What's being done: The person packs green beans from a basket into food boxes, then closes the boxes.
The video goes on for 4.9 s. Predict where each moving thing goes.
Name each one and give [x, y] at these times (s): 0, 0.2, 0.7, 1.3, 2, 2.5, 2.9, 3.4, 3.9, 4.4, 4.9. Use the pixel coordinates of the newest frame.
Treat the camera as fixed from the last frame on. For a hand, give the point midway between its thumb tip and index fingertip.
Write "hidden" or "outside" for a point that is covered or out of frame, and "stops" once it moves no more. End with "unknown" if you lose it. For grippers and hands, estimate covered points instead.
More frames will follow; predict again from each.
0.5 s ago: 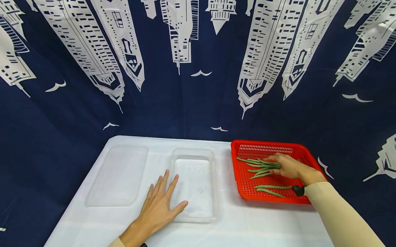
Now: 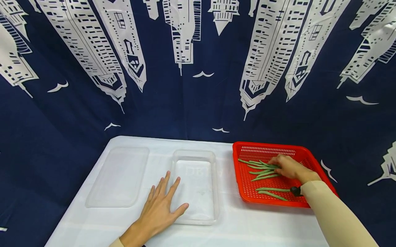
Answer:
green bean: [273, 166] [275, 168] [277, 165] [275, 156] [248, 149] [225, 146] [207, 148] [193, 152] [191, 155] [192, 164] [192, 164]
right hand: [276, 169] [277, 168] [278, 166] [273, 156] [248, 148] [225, 147] [208, 149] [194, 154] [191, 156] [193, 157] [198, 156]

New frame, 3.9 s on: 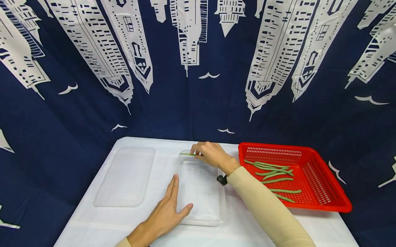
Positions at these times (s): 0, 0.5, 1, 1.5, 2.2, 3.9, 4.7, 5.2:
green bean: [197, 156] [197, 165] stops
green bean: [272, 165] [272, 165] [272, 165] [272, 165] hidden [273, 171] [271, 160] [257, 155]
right hand: [197, 156] [199, 157] [204, 156] [222, 155] [259, 157] [277, 172] [271, 161] [257, 156]

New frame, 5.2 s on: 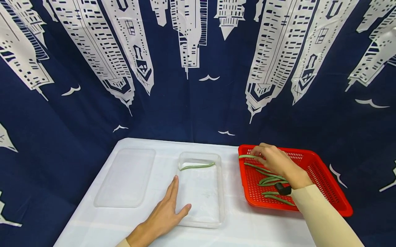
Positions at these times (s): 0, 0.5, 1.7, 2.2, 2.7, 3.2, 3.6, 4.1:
green bean: [256, 158] [235, 158] [200, 161] [197, 165] [196, 165] [197, 170] stops
right hand: [257, 158] [237, 159] [203, 162] [199, 165] [198, 165] [200, 164] [205, 161] [219, 157]

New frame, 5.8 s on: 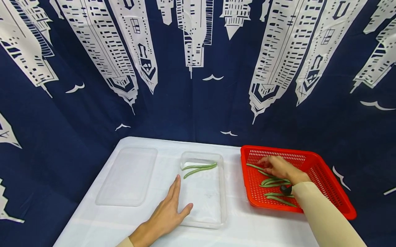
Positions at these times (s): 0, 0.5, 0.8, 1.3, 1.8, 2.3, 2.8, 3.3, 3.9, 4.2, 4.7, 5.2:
green bean: [263, 169] [263, 171] [263, 171] [264, 169] [266, 167] [267, 164] [263, 161] [251, 159] [236, 160] [228, 161] [215, 164] [205, 168]
right hand: [265, 168] [266, 169] [266, 168] [268, 168] [269, 166] [269, 163] [266, 161] [253, 159] [239, 160] [231, 161] [219, 164] [209, 167]

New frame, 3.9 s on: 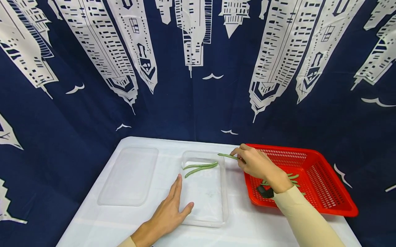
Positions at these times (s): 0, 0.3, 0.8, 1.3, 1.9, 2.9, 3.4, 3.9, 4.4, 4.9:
green bean: [236, 158] [229, 160] [215, 163] [206, 167] [200, 170] [199, 177] stops
right hand: [240, 159] [231, 160] [220, 162] [210, 166] [204, 170] [207, 171] [217, 166] [236, 161] [255, 160] [266, 164]

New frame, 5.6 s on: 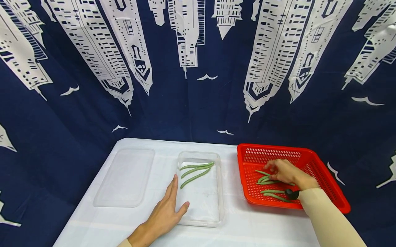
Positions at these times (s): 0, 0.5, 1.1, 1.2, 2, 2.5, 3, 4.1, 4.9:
green bean: [275, 177] [275, 177] [276, 176] [276, 176] [271, 169] [264, 166] [248, 164] [203, 172] [195, 180]
right hand: [272, 175] [276, 178] [277, 176] [277, 175] [270, 167] [264, 166] [249, 164] [208, 172] [199, 180]

